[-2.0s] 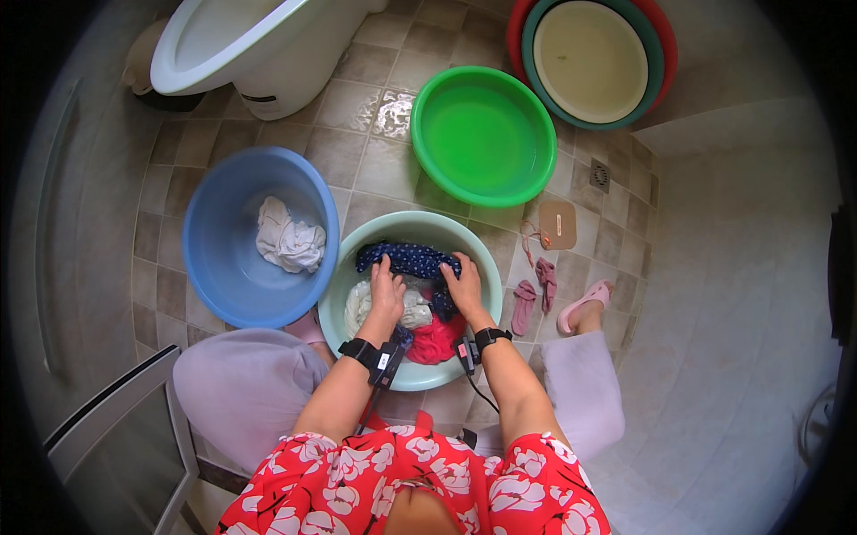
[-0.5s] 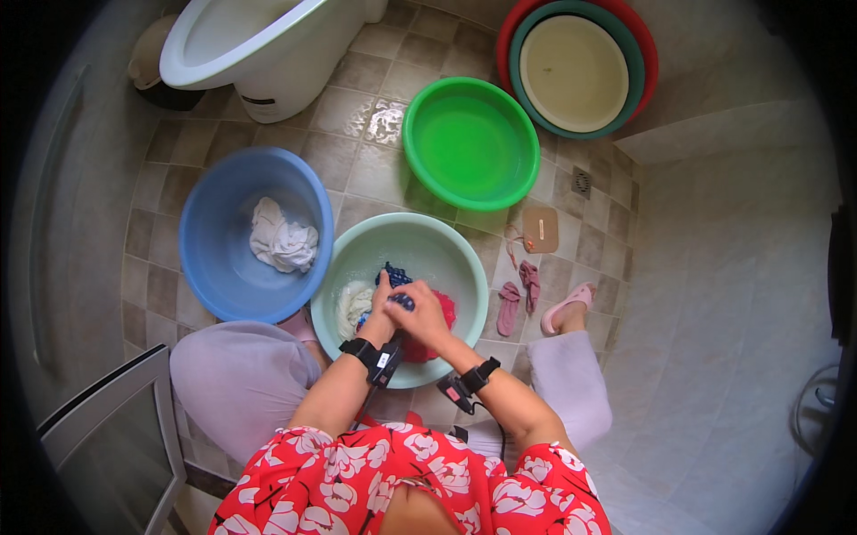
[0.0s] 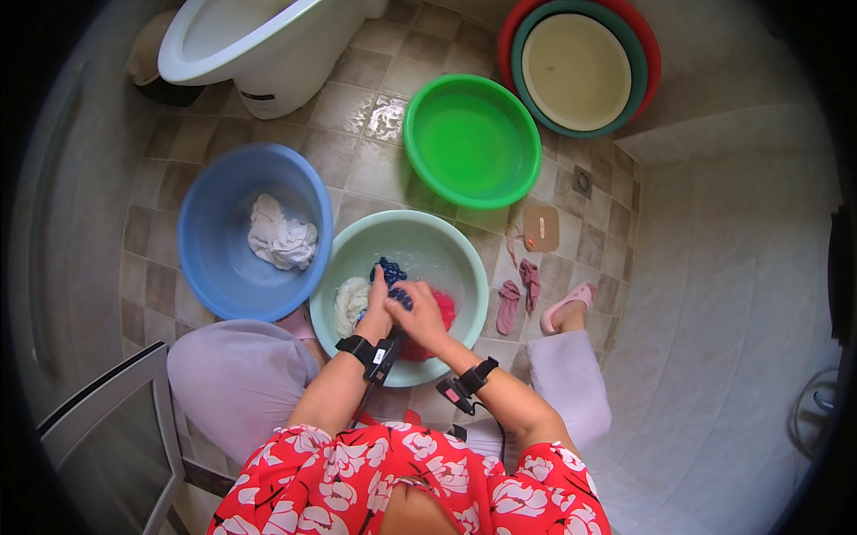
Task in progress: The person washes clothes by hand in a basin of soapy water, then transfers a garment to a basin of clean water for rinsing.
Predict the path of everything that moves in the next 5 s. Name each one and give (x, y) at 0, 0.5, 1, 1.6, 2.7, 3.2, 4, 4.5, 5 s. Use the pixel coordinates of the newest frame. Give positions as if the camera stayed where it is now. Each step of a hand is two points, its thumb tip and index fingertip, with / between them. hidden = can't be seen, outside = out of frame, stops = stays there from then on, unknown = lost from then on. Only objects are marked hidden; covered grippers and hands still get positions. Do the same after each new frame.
navy polka-dot garment: (395, 282) (400, 265) (382, 272) (401, 273) (407, 281) (418, 275) (412, 273) (407, 271) (407, 285)
left hand: (384, 267)/(403, 272) (366, 259)/(362, 269) (378, 269)/(391, 272) (395, 270)/(406, 273) (388, 265)/(410, 265) (422, 278)/(422, 272) (396, 268)/(396, 258) (397, 269)/(402, 267) (393, 260)/(417, 266)
right hand: (393, 294)/(401, 285) (426, 269)/(436, 256) (411, 282)/(416, 264) (390, 287)/(400, 288) (413, 268)/(420, 270) (443, 282)/(442, 254) (429, 278)/(437, 257) (428, 285)/(436, 269) (425, 303)/(412, 290)

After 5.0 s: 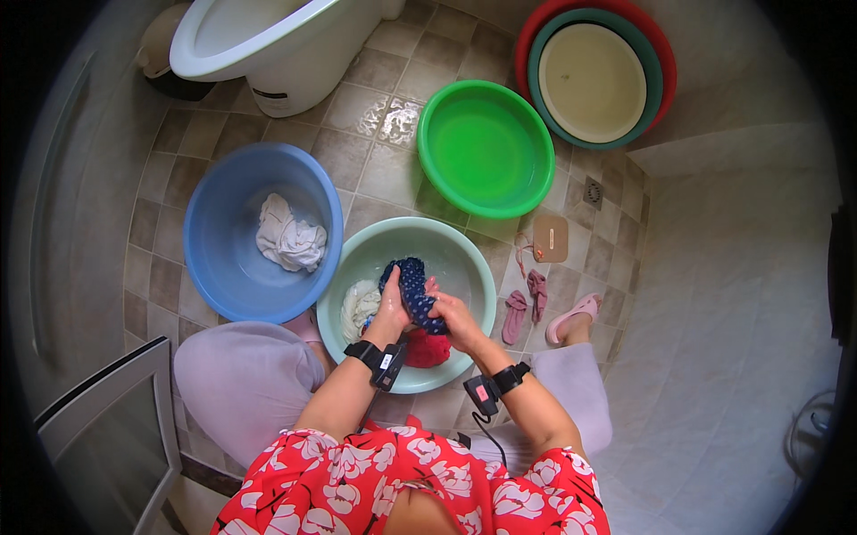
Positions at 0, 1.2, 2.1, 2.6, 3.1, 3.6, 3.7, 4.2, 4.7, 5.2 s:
left hand: (400, 266)/(424, 272) (404, 270)/(421, 278) (400, 271)/(407, 274) (402, 273)/(419, 281) (402, 274)/(422, 279) (406, 278)/(419, 281) (407, 277)/(421, 280) (399, 270)/(393, 267) (393, 271)/(402, 270) (406, 278)/(420, 280)
right hand: (431, 311)/(419, 297) (408, 297)/(414, 283) (433, 277)/(440, 268) (405, 319)/(409, 307) (405, 300)/(413, 284) (410, 295)/(419, 287) (408, 291)/(418, 284) (430, 283)/(442, 268) (428, 296)/(426, 278) (407, 286)/(417, 284)

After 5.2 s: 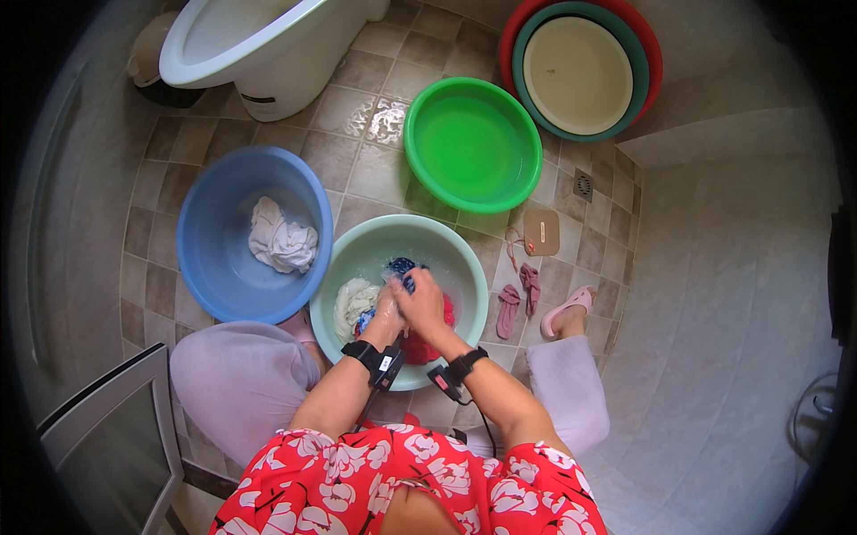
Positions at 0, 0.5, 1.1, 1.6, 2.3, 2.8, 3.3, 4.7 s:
navy polka-dot garment: (404, 276) (410, 279) (414, 286) (399, 273) (407, 281) (405, 285) (393, 285) (427, 273)
left hand: (396, 275)/(411, 276) (406, 273)/(421, 277) (398, 267)/(404, 266) (385, 272)/(383, 270) (392, 282)/(403, 283) (388, 272)/(408, 281) (400, 274)/(415, 280) (389, 265)/(386, 261)
right hand: (397, 282)/(407, 280) (405, 283)/(412, 280) (426, 266)/(430, 274) (418, 289)/(425, 274) (389, 315)/(393, 299) (392, 305)/(398, 291) (401, 300)/(410, 292) (431, 291)/(440, 259)

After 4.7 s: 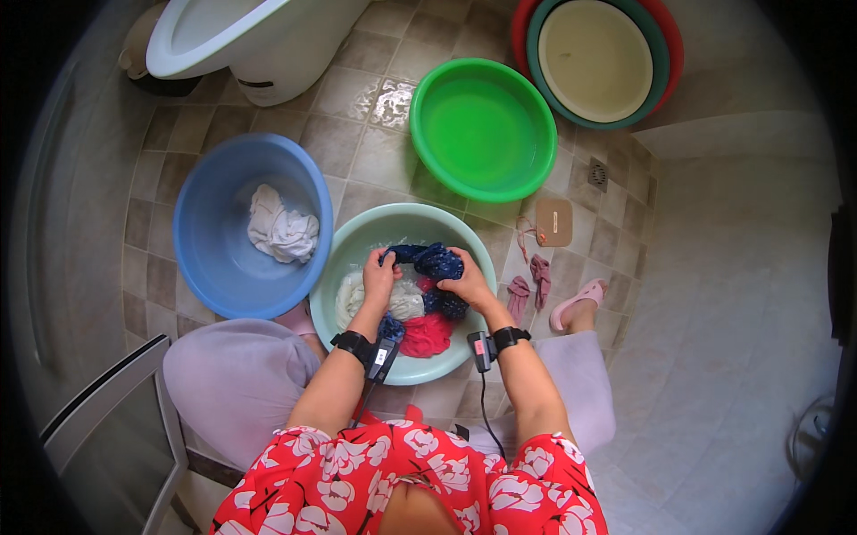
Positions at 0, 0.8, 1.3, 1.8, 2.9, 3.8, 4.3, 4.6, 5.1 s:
navy polka-dot garment: (434, 263) (404, 280) (414, 274) (401, 256) (409, 271) (401, 264) (405, 268) (408, 285) (414, 282)
left hand: (395, 254)/(392, 249) (392, 260)/(408, 259) (401, 264)/(414, 269) (368, 255)/(355, 254) (396, 259)/(409, 264) (380, 264)/(364, 263) (392, 257)/(409, 259) (397, 266)/(412, 262) (410, 260)/(417, 262)
right hand: (438, 283)/(448, 249) (409, 304)/(406, 280) (401, 274)/(411, 278) (418, 285)/(431, 251) (393, 285)/(405, 291) (423, 267)/(421, 257) (412, 291)/(406, 267) (398, 313)/(399, 293) (418, 251)/(426, 258)

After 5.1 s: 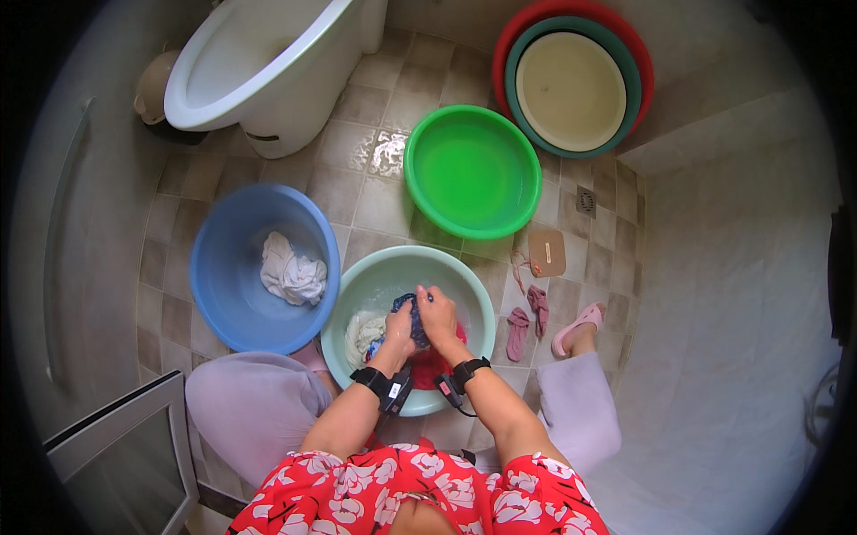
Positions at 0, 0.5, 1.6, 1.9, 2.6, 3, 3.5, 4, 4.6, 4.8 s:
navy polka-dot garment: (414, 317) (403, 299) (385, 305) (406, 311) (395, 297) (399, 301) (427, 339) (429, 328) (437, 339) (429, 334)
left hand: (409, 297)/(415, 299) (394, 295)/(373, 291) (392, 302)/(403, 302) (402, 304)/(411, 304) (380, 304)/(362, 304) (415, 297)/(427, 305) (420, 307)/(427, 310) (425, 304)/(444, 315) (453, 351)/(449, 341) (442, 356)/(439, 341)
right hand: (415, 288)/(423, 294) (423, 315)/(433, 296) (386, 335)/(398, 327) (404, 297)/(413, 305) (423, 315)/(431, 301) (428, 337)/(418, 325) (455, 364)/(450, 350) (450, 300)/(439, 298) (434, 308)/(437, 300) (423, 313)/(431, 304)

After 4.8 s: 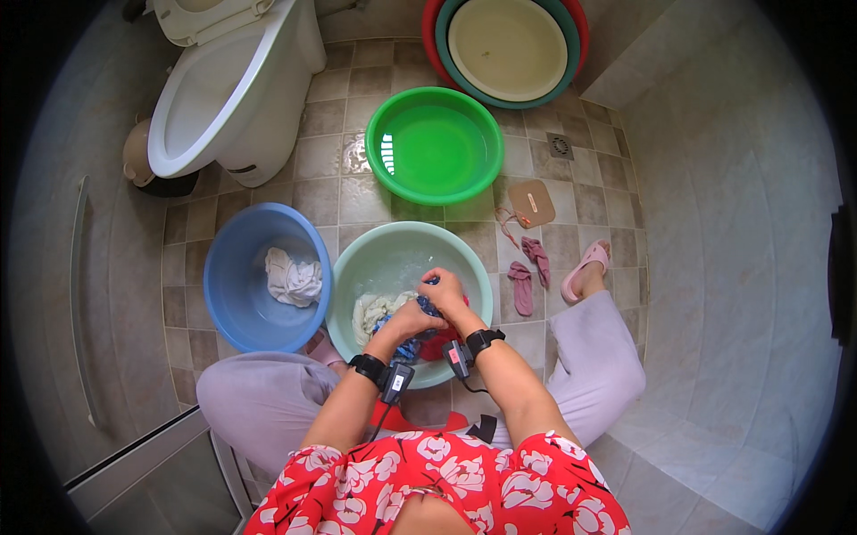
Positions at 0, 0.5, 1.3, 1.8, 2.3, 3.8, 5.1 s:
navy polka-dot garment: (428, 306) (440, 303) (438, 295) (445, 297) (453, 291) (429, 297) (458, 286)
left hand: (442, 323)/(439, 311) (441, 305)/(455, 307) (456, 318)/(435, 291) (458, 310)/(456, 309) (445, 272)/(472, 285) (450, 305)/(426, 298) (458, 312)/(467, 287)
right hand: (419, 288)/(426, 279) (451, 272)/(432, 264) (425, 288)/(431, 285) (442, 260)/(443, 269) (483, 262)/(460, 262) (417, 276)/(424, 284) (447, 289)/(456, 249)

